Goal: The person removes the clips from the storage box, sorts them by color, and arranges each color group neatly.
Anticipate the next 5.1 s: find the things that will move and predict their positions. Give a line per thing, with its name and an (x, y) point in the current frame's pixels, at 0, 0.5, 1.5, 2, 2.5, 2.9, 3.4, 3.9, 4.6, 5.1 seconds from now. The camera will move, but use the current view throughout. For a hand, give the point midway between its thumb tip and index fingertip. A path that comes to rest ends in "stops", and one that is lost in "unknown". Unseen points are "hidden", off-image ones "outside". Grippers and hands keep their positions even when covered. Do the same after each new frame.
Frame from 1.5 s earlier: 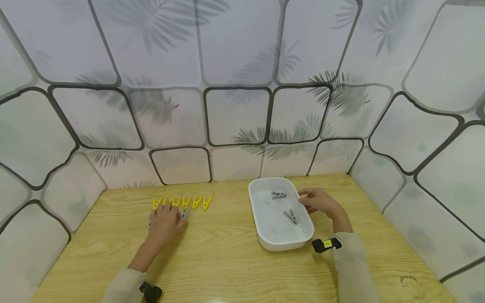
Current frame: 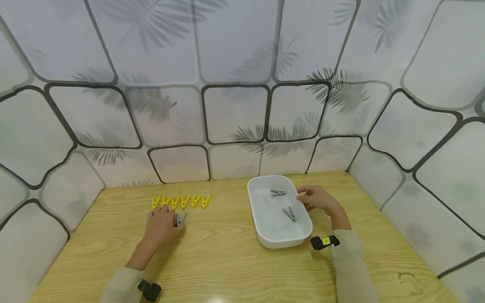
gray clothespin: (289, 214) (289, 214) (289, 214) (289, 214) (289, 214) (293, 216) (288, 217) (287, 214) (283, 209) (275, 200)
left hand: (178, 226) (182, 223) (248, 194) (282, 193) (293, 207) (295, 217) (287, 218) (284, 215) (281, 212) (274, 200)

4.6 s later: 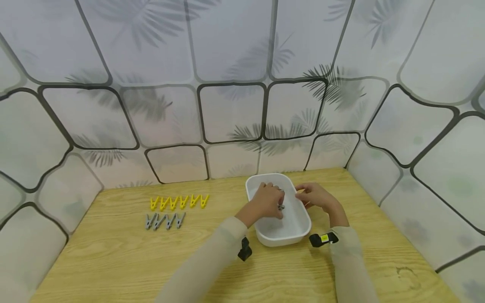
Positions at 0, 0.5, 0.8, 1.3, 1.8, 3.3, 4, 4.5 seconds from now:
gray clothespin: (281, 207) (273, 199) (258, 191) (223, 183) (197, 200) (188, 217) stops
left hand: (280, 210) (272, 199) (258, 191) (223, 184) (197, 200) (186, 222) stops

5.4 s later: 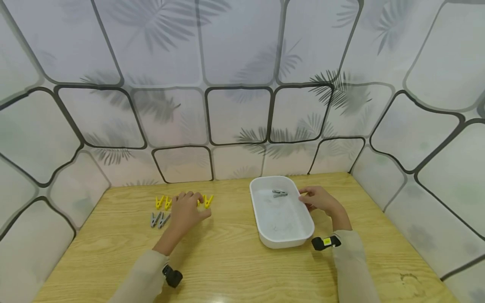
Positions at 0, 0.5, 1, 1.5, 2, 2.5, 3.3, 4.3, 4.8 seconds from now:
left hand: (206, 207) (238, 196) (266, 186) (280, 186) (284, 190) (281, 194) (280, 199) (283, 198) (281, 193)

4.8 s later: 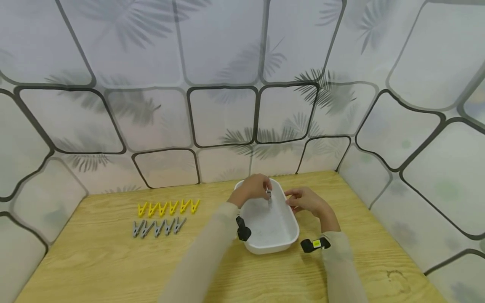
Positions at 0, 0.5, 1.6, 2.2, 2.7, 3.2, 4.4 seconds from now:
gray clothespin: (268, 194) (262, 191) (203, 197) (189, 213) (189, 220) stops
left hand: (269, 194) (263, 191) (206, 198) (193, 214) (193, 219) (190, 222) (188, 228)

